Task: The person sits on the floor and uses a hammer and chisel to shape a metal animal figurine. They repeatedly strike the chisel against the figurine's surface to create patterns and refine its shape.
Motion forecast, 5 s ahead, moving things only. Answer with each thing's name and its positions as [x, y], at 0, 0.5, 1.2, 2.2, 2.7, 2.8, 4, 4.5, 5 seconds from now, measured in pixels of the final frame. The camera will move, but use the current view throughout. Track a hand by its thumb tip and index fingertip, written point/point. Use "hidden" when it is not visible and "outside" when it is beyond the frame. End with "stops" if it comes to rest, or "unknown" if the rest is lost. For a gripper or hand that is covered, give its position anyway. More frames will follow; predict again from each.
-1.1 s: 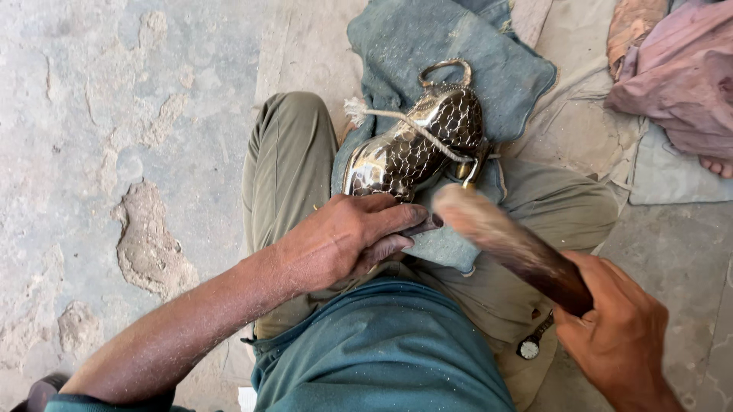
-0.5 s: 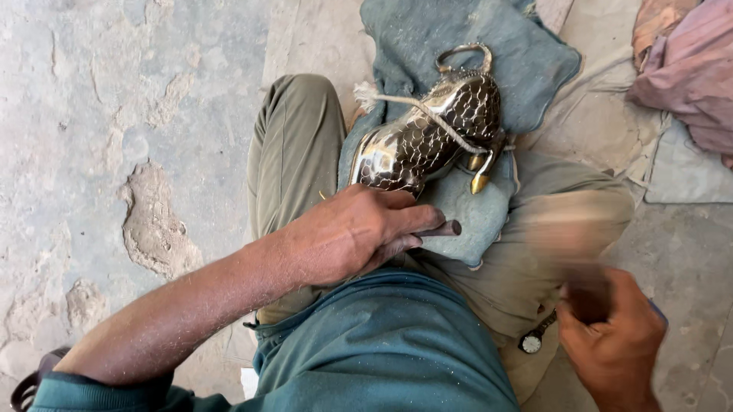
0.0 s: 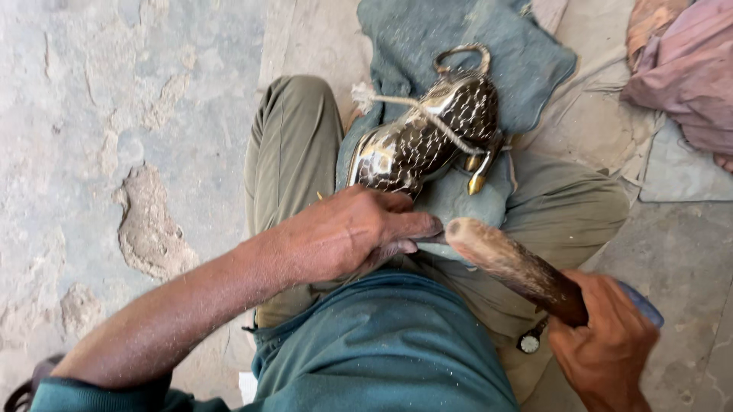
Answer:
wooden stick mallet: [521, 271] [518, 259] [549, 247] [650, 240] [531, 261] [642, 261] [613, 246] [556, 252] [598, 244]
dark metal chisel: [428, 238] [429, 243] [279, 154] [421, 188] [426, 204] [428, 193] [438, 211] [438, 210] [414, 186]
left hand: [417, 251]/[439, 227] [411, 261]/[433, 238] [318, 157]/[311, 149] [408, 213]/[421, 184] [411, 221]/[440, 195] [413, 215]/[433, 187] [411, 227]/[455, 197] [410, 227]/[454, 195] [406, 212]/[417, 190]
right hand: [549, 308]/[557, 280] [545, 307]/[551, 277] [507, 279]/[523, 256] [543, 301]/[580, 279] [529, 320]/[557, 296] [555, 303]/[588, 291] [514, 285]/[546, 270] [510, 288]/[534, 266] [521, 284]/[548, 258]

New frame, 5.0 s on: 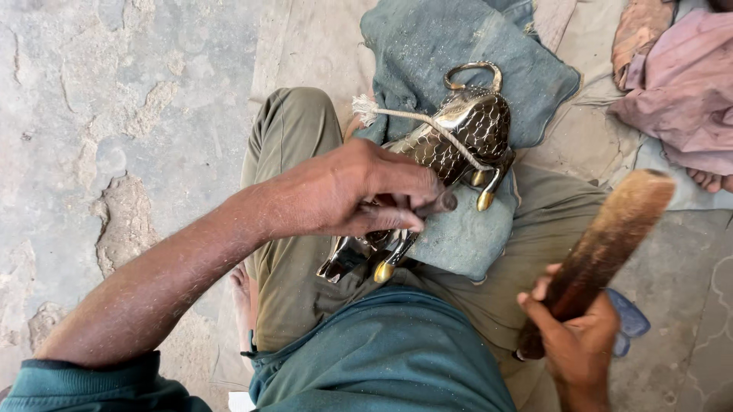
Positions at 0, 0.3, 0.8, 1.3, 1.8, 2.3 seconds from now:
wooden stick mallet: [598, 259] [643, 255] [583, 251] outside [608, 252] [611, 255]
dark metal chisel: [428, 206] [435, 215] [437, 218] [441, 214] stops
left hand: [420, 233]/[431, 210] [419, 237]/[437, 206] [419, 239]/[449, 209] [425, 237]/[452, 202] [430, 239]/[468, 203] [428, 238]/[461, 209]
right hand: [524, 298]/[549, 272] [591, 305]/[625, 286] [629, 309]/[644, 261] [629, 280]/[662, 269] [640, 304]/[660, 261] [639, 301]/[664, 259]

